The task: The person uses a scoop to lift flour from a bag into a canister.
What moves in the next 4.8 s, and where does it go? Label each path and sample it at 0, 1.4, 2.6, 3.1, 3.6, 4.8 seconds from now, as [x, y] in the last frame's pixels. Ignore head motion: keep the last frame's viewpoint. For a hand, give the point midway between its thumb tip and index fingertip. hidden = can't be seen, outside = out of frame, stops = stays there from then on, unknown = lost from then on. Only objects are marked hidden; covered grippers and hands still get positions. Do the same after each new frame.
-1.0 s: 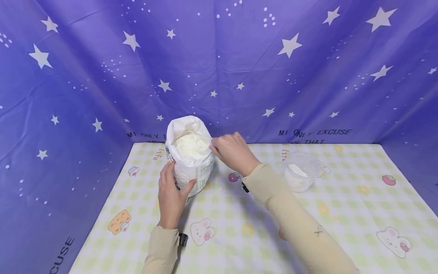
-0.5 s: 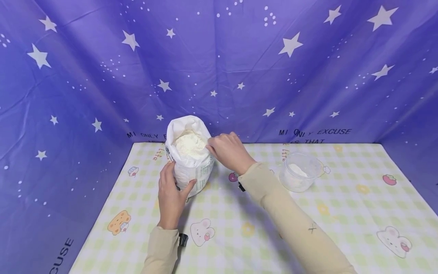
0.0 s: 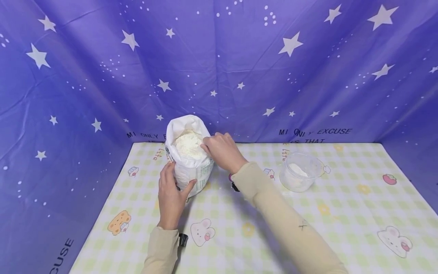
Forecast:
translucent plastic scoop: [197, 147] [193, 145] [196, 143] [196, 143] [200, 140] [219, 140]
right hand: [211, 149] [209, 148] [215, 145] [215, 146] [220, 145] [240, 147]

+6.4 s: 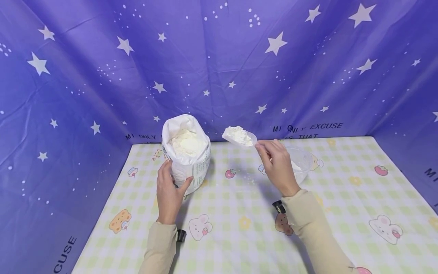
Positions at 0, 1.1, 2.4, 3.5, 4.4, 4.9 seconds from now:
translucent plastic scoop: [240, 138] [261, 139] [282, 144] [303, 153] [306, 159] [305, 160]
right hand: [262, 146] [284, 147] [307, 153] [329, 162] stops

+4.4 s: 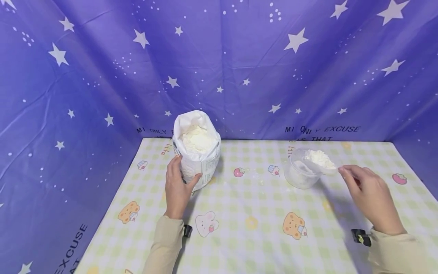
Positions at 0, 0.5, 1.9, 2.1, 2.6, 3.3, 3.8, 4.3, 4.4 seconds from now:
translucent plastic scoop: [320, 162] [319, 163] [314, 165] [314, 164] [317, 165] [310, 152] [297, 142] [277, 141] [272, 141]
right hand: [348, 170] [346, 169] [342, 166] [343, 166] [346, 165] [337, 155] [319, 147] [299, 146] [294, 145]

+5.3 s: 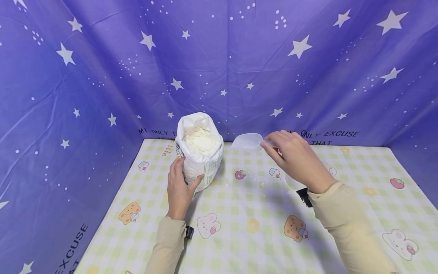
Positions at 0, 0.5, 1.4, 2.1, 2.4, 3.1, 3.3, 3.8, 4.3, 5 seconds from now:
translucent plastic scoop: [248, 142] [237, 143] [221, 144] [214, 144] [212, 145] [208, 146] [206, 145] [203, 145] [200, 145] [196, 145]
right hand: [269, 145] [256, 146] [238, 144] [232, 147] [230, 149] [225, 150] [223, 150] [219, 149] [214, 148] [209, 148]

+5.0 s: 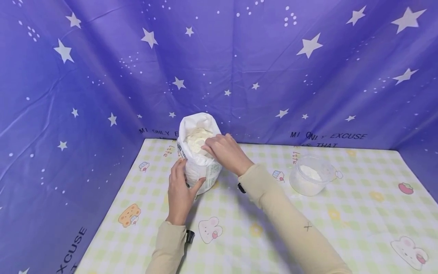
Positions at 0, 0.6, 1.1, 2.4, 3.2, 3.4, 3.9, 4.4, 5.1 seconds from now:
translucent plastic scoop: [198, 147] [196, 147] [198, 146] [206, 144] [209, 142] [211, 142] [219, 142] [229, 143] [241, 143]
right hand: [212, 150] [210, 150] [211, 149] [225, 148] [231, 148] [233, 148] [241, 148] [251, 150] [264, 153]

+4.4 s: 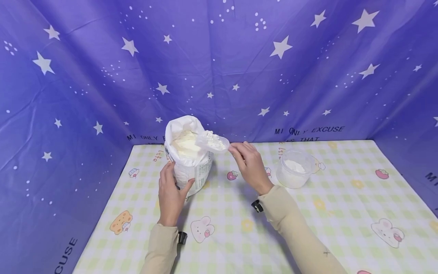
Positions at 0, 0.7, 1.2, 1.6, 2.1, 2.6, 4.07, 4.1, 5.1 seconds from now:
translucent plastic scoop: [214, 142] [225, 142] [233, 142] [241, 142] [252, 142] [263, 144] [296, 149] [296, 149] [310, 155]
right hand: [235, 148] [247, 150] [256, 151] [265, 151] [277, 152] [288, 154] [326, 162] [327, 162] [339, 169]

